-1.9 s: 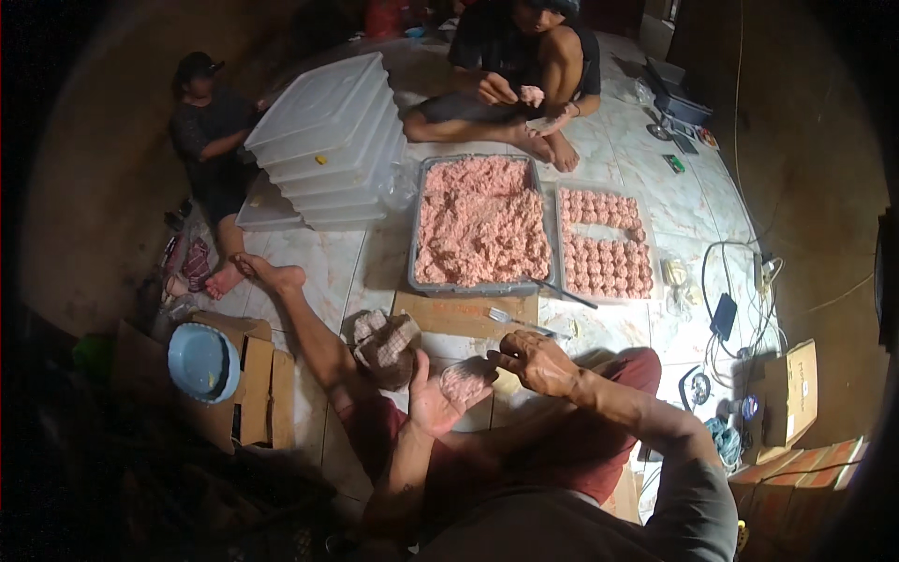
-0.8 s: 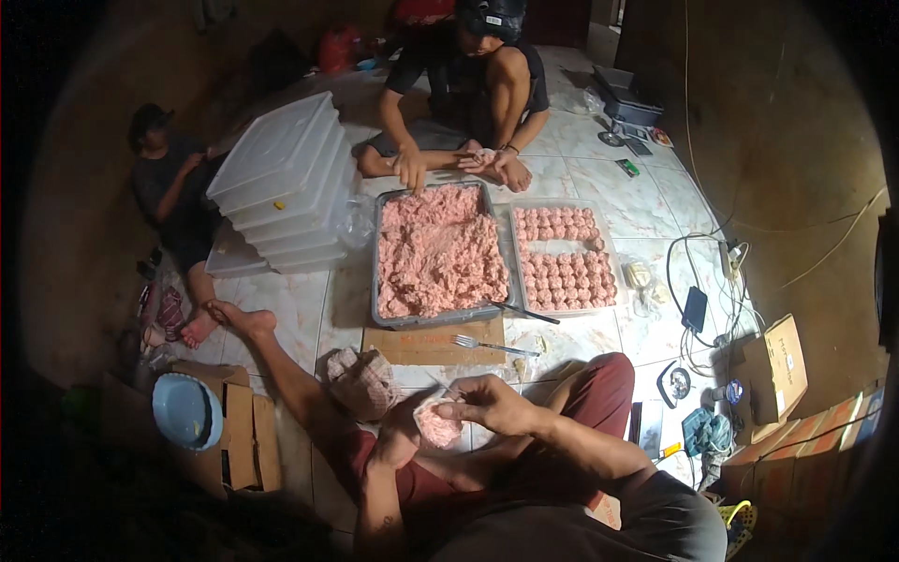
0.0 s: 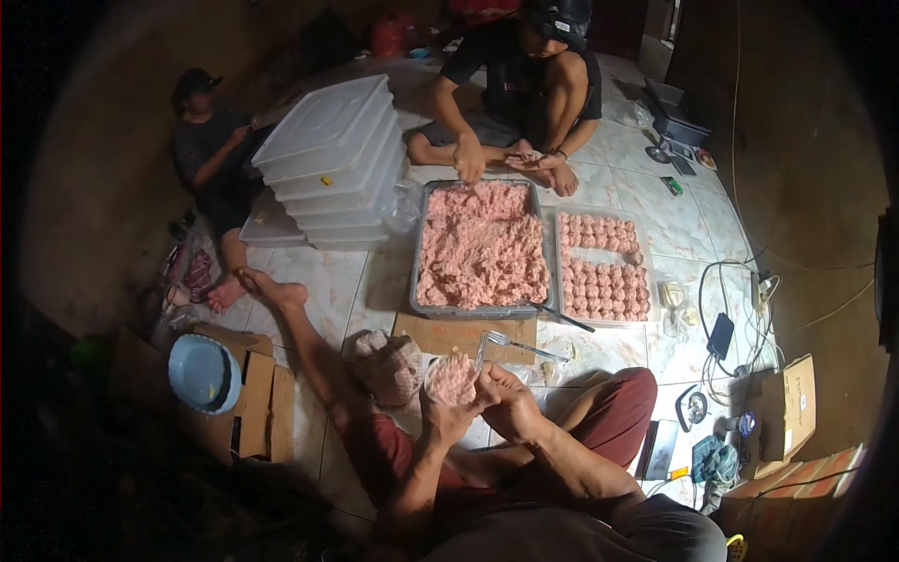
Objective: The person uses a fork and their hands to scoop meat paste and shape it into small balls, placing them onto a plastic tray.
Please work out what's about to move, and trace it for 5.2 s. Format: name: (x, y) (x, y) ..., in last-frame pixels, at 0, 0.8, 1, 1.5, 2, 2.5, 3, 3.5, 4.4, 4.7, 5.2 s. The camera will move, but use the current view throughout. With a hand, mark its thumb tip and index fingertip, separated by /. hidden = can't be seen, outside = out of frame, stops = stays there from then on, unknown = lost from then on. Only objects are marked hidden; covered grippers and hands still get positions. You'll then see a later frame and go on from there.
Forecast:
metal fork: (480, 353) (483, 379) (484, 402) (489, 400) (474, 402) (473, 407) (479, 402) (483, 387) (472, 402) stops
pink meat paste ball in wrapper: (452, 379) (441, 385) (441, 381) (438, 378) (439, 385) (438, 388) (418, 389) (425, 392) (448, 399) (457, 397) (456, 399)
left hand: (495, 394)/(468, 374) (478, 393)/(448, 385) (482, 395)/(456, 383) (476, 394)/(449, 379) (483, 400)/(458, 381) (473, 397)/(451, 378) (455, 399)/(431, 370) (462, 399)/(438, 389) (470, 403)/(460, 392) stops
right hand: (488, 375)/(487, 387) (505, 399)/(495, 394) (490, 415)/(479, 420) (498, 415)/(488, 421) (484, 416)/(472, 417) (481, 413)/(473, 414) (489, 417)/(479, 421) (507, 404)/(497, 390) (501, 411)/(487, 402) (504, 412)/(492, 406) (506, 415)/(495, 405)

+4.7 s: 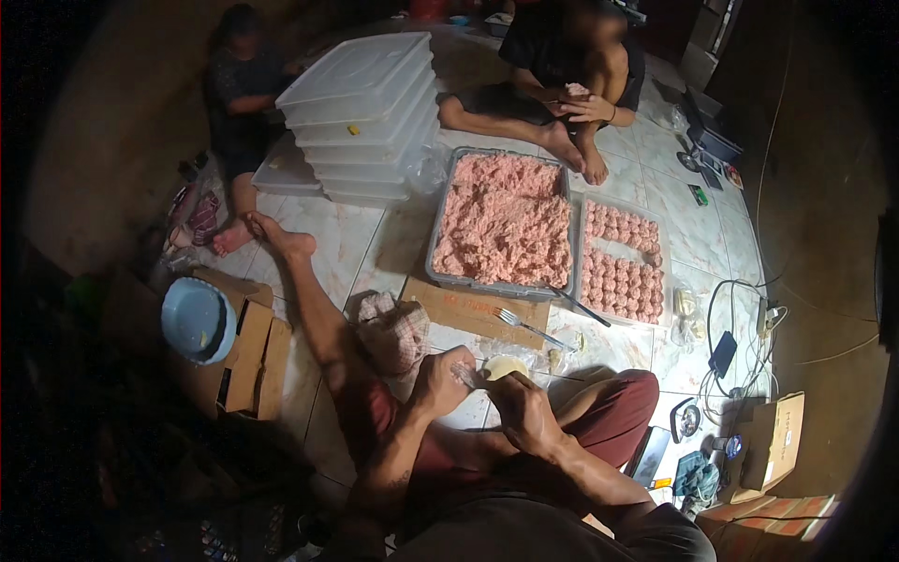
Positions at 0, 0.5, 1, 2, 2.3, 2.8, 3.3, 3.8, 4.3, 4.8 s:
metal fork: (476, 379) (475, 382) (478, 381) (479, 377) (487, 373) (537, 244) (569, 263) stops
pink meat paste ball in wrapper: (461, 372) (460, 375) (462, 374) (464, 369) (468, 366) (469, 376) (582, 298) (648, 243) (647, 245) hidden
left hand: (480, 378)/(468, 366) (478, 381)/(465, 369) (482, 389)/(473, 370) (487, 374)/(472, 363) (489, 375)/(473, 361) (487, 390)/(482, 372) (552, 328)/(546, 287) (454, 388)/(458, 386) (455, 391)/(455, 389) (515, 397)/(511, 377)
right hand: (510, 396)/(499, 387) (512, 399)/(502, 387) (509, 394)/(499, 384) (510, 387)/(508, 382) (514, 385)/(512, 377) (546, 251)/(549, 256) (585, 302)/(587, 285) (645, 249)/(648, 242) (642, 254)/(651, 245) (600, 260)/(603, 258)

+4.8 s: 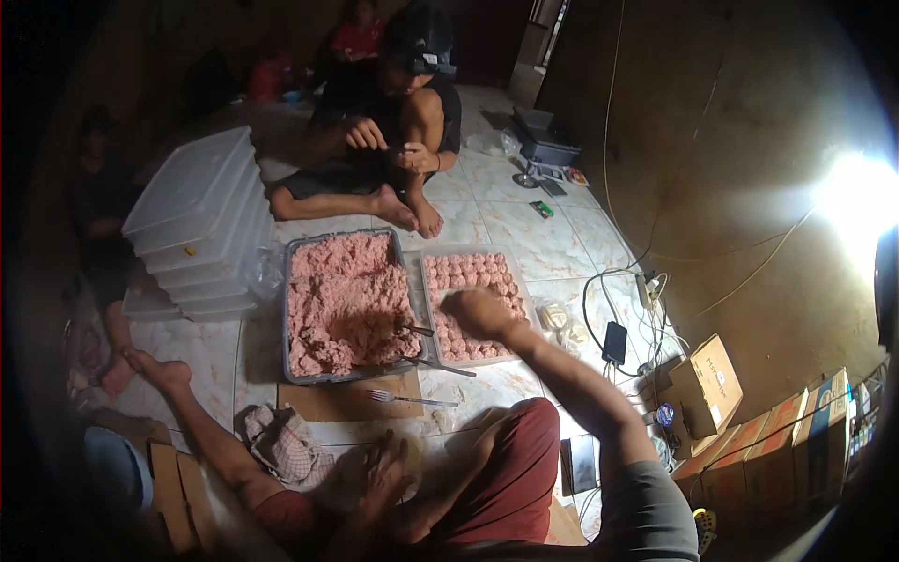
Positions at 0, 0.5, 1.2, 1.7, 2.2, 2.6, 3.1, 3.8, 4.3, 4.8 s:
metal fork: (417, 330) (409, 330) (389, 336) (400, 284) (408, 265) (402, 277) (409, 311) (415, 309) (409, 326) (420, 332)
left hand: (418, 467)/(406, 451) (395, 453)/(388, 449) (371, 442)/(363, 436) (377, 442)/(364, 433) (382, 447)/(370, 439) (385, 444)/(373, 436) (382, 447)/(374, 444) stops
right hand: (450, 315)/(454, 311) (410, 333)/(415, 330) (412, 326)/(412, 323) (425, 284)/(426, 281) (422, 263)/(422, 262) (428, 278)/(430, 279) (438, 295)/(435, 297) (445, 299)/(448, 301) (423, 318)/(432, 314) (444, 313)/(446, 303)

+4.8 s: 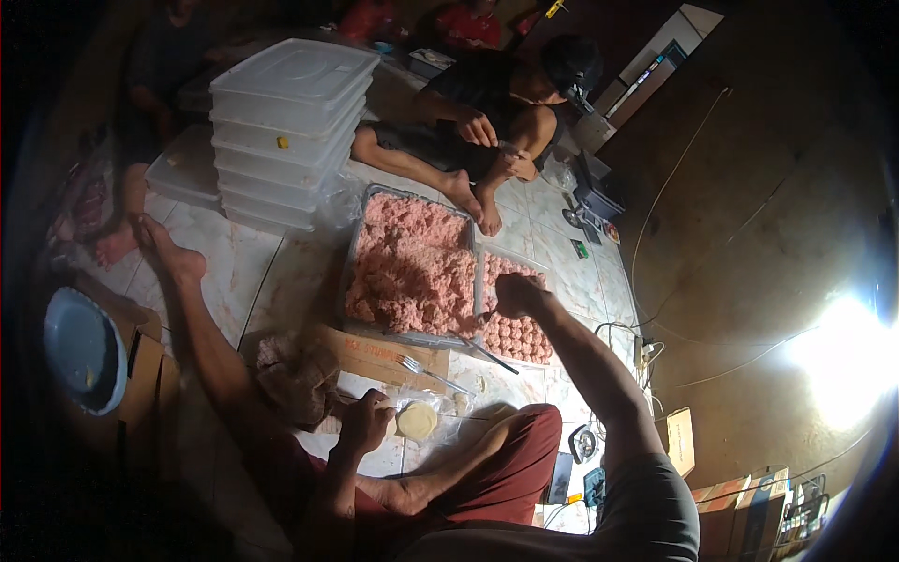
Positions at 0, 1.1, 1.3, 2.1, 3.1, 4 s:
metal fork: (487, 315) (419, 394) (418, 406) (483, 343) (470, 342) (480, 314)
pink meat paste ball in wrapper: hidden (392, 385) (374, 396) (353, 416) stops
left hand: (393, 411)/(384, 402) (341, 367)/(404, 348) (324, 374)/(384, 354) (312, 392)/(359, 391) (323, 396)/(360, 402) (328, 393)/(360, 397)
right hand: (503, 305)/(505, 298) (440, 407)/(432, 395) (447, 424)/(428, 410) (503, 345)/(500, 342) (487, 335)/(487, 336) (497, 309)/(498, 311)

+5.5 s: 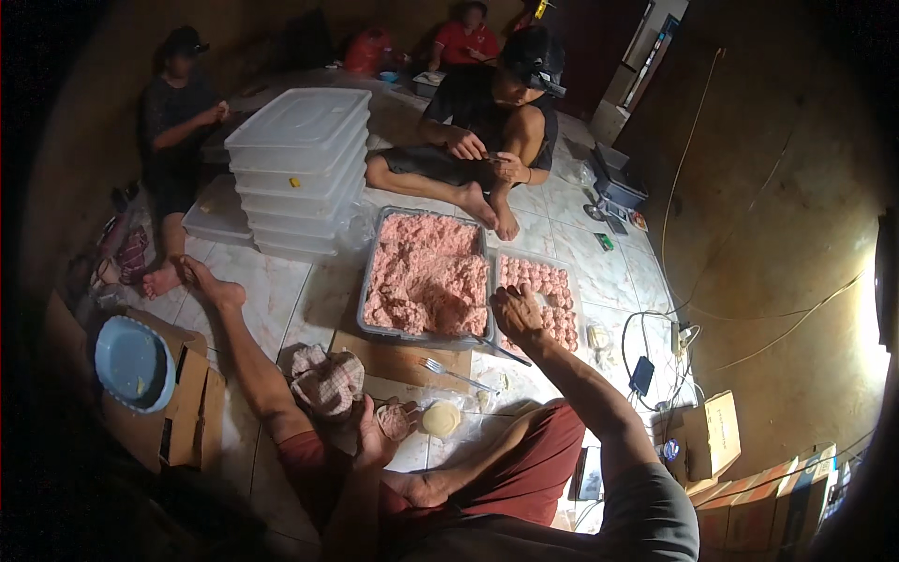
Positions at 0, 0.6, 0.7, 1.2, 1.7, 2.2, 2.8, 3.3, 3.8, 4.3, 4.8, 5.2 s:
metal fork: (492, 305) (512, 312) (498, 322) (487, 332) (475, 342) (415, 403) (426, 404) (416, 416) (410, 394) (430, 415) (430, 408) (419, 401)
pink meat paste ball in wrapper: (393, 421) (395, 419) (387, 423) (390, 422) (397, 402) (389, 396) (386, 411) (376, 412) (408, 423) (388, 401) (388, 410) (379, 405)
left hand: (362, 398)/(397, 399) (362, 397)/(397, 401) (359, 398)/(396, 403) (363, 397)/(396, 401) (354, 381)/(400, 370) (341, 383)/(389, 365) (337, 386)/(399, 386) (333, 392)/(382, 385) (371, 381)/(404, 381) (415, 405)/(402, 399) (416, 414)/(391, 400) (408, 407)/(391, 398)
right hand: (496, 304)/(499, 306) (523, 315)/(528, 322) (520, 320)/(527, 324) (507, 326)/(509, 326) (489, 353)/(484, 346) (434, 422)/(419, 410) (449, 411)/(428, 404) (437, 435)/(424, 424) (411, 417)/(409, 421) (439, 427)/(428, 430) (444, 425)/(432, 428) (441, 417)/(432, 417)

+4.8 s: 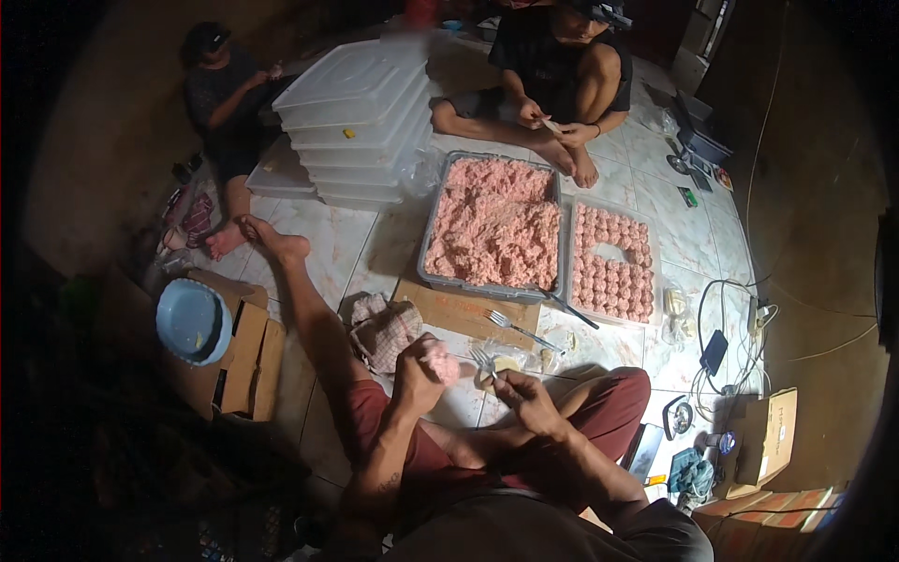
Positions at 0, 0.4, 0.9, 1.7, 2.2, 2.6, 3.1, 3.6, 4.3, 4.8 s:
metal fork: (486, 365) (474, 356) (465, 380) (467, 385) (472, 384) (471, 380) (469, 382) (471, 377) (474, 378) (515, 262)
pink meat paste ball in wrapper: (440, 365) (430, 359) (439, 366) (440, 369) (451, 366) (451, 364) (453, 374) (454, 371) (448, 371) (455, 382)
left hand: (469, 371)/(444, 354) (461, 363)/(443, 353) (468, 372)/(453, 356) (483, 384)/(457, 363) (485, 372)/(455, 358) (470, 384)/(450, 365) (485, 388)/(469, 370) (472, 377)/(460, 368) (467, 371)/(452, 363) (486, 400)/(466, 375)
right hand: (497, 384)/(485, 386) (494, 376)/(487, 375) (471, 396)/(462, 395) (474, 397)/(469, 393) (473, 395)/(466, 386) (506, 391)/(498, 384) (500, 389)/(498, 387) (505, 386)/(504, 382) (500, 390)/(501, 385) (530, 283)/(529, 282)

